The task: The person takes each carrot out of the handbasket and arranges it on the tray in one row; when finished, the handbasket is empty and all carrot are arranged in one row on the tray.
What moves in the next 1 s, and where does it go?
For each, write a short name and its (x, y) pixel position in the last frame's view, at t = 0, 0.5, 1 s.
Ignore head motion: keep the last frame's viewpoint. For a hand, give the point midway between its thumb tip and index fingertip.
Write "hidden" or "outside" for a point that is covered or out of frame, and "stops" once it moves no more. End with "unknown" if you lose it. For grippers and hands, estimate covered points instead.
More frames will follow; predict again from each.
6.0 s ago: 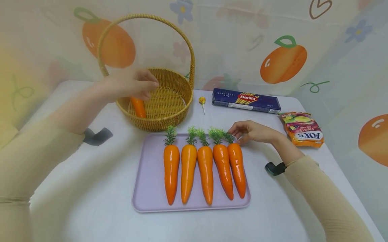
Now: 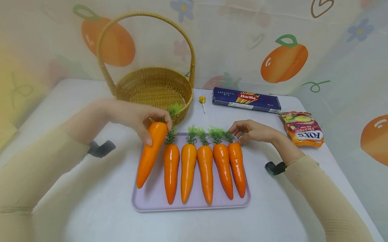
orange toy carrot with green top: (150, 152) (150, 165) (153, 167)
left hand: (158, 137) (154, 147) (153, 148)

